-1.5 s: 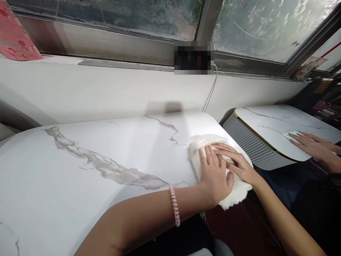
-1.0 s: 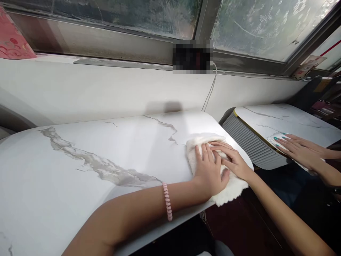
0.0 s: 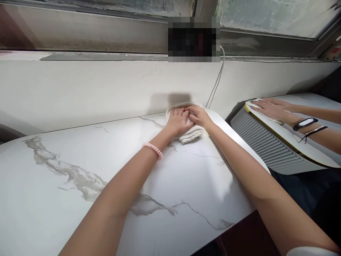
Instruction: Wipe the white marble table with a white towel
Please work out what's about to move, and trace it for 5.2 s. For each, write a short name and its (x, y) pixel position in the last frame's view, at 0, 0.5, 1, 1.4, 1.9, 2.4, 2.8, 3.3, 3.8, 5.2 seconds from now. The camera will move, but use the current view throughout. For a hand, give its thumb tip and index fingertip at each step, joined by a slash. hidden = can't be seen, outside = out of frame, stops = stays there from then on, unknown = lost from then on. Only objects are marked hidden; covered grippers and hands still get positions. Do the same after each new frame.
white towel: (186, 124) (181, 125) (179, 146) (196, 196) (190, 218) (166, 182) (157, 144) (148, 131) (144, 132) (110, 234)
left hand: (193, 121)/(189, 114) (188, 121)/(184, 113) (186, 145)/(181, 130) (204, 190)/(194, 165) (203, 216)/(193, 182) (176, 179)/(171, 156) (160, 145)/(160, 130) (149, 130)/(151, 120) (144, 127)/(147, 118) (116, 239)/(121, 194)
right hand: (190, 116)/(183, 112) (184, 116)/(178, 113) (181, 137)/(174, 132) (198, 180)/(185, 168) (195, 200)/(181, 184) (171, 169)/(161, 160) (158, 137)/(152, 131) (148, 123)/(143, 120) (144, 121)/(140, 118) (107, 224)/(103, 199)

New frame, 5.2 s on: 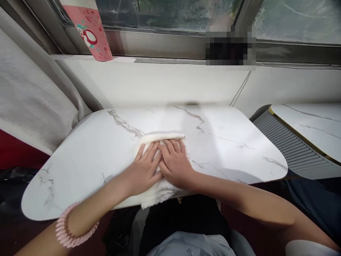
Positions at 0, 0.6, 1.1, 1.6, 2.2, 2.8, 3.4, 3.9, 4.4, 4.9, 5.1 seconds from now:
white towel: (162, 167) (152, 123) (151, 116) (147, 124) (119, 165) (108, 159) (121, 121) (104, 124) (78, 159) (74, 187) (76, 180)
left hand: (166, 170)/(167, 149) (150, 114)/(155, 112) (147, 107)/(152, 105) (143, 118)/(147, 112) (115, 162)/(122, 144) (106, 157)/(111, 140) (118, 117)/(124, 111) (98, 120)/(105, 113) (70, 157)/(81, 141) (67, 186)/(74, 162) (74, 177)/(80, 154)
right hand: (162, 160)/(158, 148) (150, 114)/(151, 110) (148, 106)/(148, 106) (145, 116)/(144, 112) (114, 158)/(116, 144) (103, 153)/(106, 140) (118, 113)/(120, 111) (97, 116)/(103, 112) (68, 154)/(78, 139) (63, 183)/(71, 161) (70, 174)/(77, 154)

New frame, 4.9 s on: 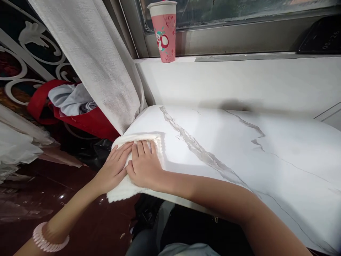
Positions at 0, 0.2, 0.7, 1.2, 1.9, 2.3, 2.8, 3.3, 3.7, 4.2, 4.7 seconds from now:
white towel: (133, 166) (135, 160) (153, 123) (165, 117) (157, 154) (163, 180) (175, 156) (187, 121) (192, 118) (204, 129) (208, 177)
left hand: (129, 163)/(136, 146) (134, 157)/(140, 140) (152, 120)/(156, 113) (164, 113)/(167, 108) (155, 152)/(158, 138) (159, 174)/(163, 153) (176, 152)/(178, 137) (190, 116)/(191, 110) (194, 114)/(195, 108) (203, 126)/(205, 117) (208, 172)/(206, 153)
right hand: (129, 161)/(134, 144) (133, 154)/(137, 139) (151, 117)/(154, 111) (165, 111)/(166, 107) (154, 149)/(156, 136) (159, 173)/(158, 154) (175, 150)/(173, 137) (190, 114)/(188, 109) (196, 111)/(193, 107) (207, 124)/(204, 117) (210, 170)/(205, 152)

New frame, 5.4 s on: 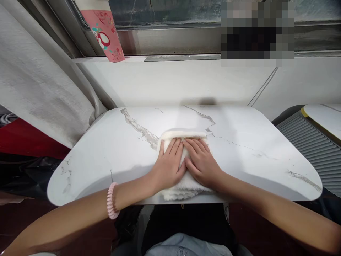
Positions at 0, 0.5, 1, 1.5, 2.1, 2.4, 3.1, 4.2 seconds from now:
white towel: (184, 164) (183, 124) (192, 116) (205, 128) (225, 170) (235, 174) (225, 132) (247, 129)
left hand: (186, 160)/(184, 143) (184, 119)/(184, 112) (192, 111)/(192, 105) (207, 124)/(204, 115) (229, 165)/(223, 148) (240, 169)/(232, 150) (231, 125)/(227, 118) (252, 124)/(246, 116)
right hand: (186, 157)/(181, 143) (185, 117)/(181, 111) (194, 109)/(190, 105) (208, 122)/(202, 115) (229, 163)/(220, 147) (240, 166)/(231, 149) (231, 124)/(224, 118) (252, 122)/(244, 116)

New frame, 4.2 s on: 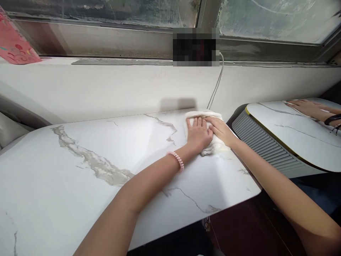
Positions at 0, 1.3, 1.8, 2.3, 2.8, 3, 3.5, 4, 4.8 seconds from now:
white towel: (206, 133) (220, 137) (205, 120) (204, 119) (215, 131) (223, 143) (229, 171) (219, 175) (182, 128)
left hand: (209, 128)/(204, 120) (222, 133)/(219, 124) (207, 113)/(206, 109) (206, 112)/(204, 108) (217, 127)/(212, 119) (226, 139)/(222, 129) (234, 167)/(227, 151) (221, 171)/(218, 154) (184, 123)/(183, 117)
right hand: (209, 126)/(202, 121) (222, 131)/(215, 125) (207, 113)/(202, 109) (206, 111)/(202, 108) (217, 124)/(211, 119) (227, 136)/(220, 129) (234, 165)/(226, 151) (220, 166)/(213, 153) (185, 122)/(180, 117)

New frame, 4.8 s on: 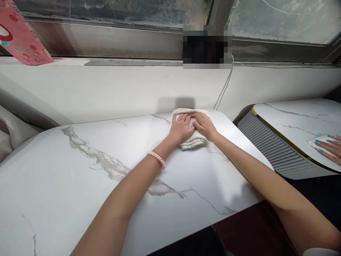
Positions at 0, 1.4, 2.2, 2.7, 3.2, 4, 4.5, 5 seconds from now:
white towel: (191, 129) (192, 159) (176, 195) (159, 153) (152, 131) (147, 139) (148, 176) (119, 220)
left hand: (194, 124)/(191, 117) (194, 152)/(188, 139) (179, 188)/(174, 165) (159, 149)/(160, 136) (152, 126)/(152, 117) (146, 136)/(146, 126) (146, 171)/(147, 154) (118, 213)/(119, 183)
right hand: (194, 122)/(188, 118) (195, 148)/(187, 140) (178, 183)/(172, 167) (160, 146)/(157, 137) (153, 123)/(149, 119) (148, 133)/(143, 126) (148, 166)/(143, 155) (119, 207)/(112, 187)

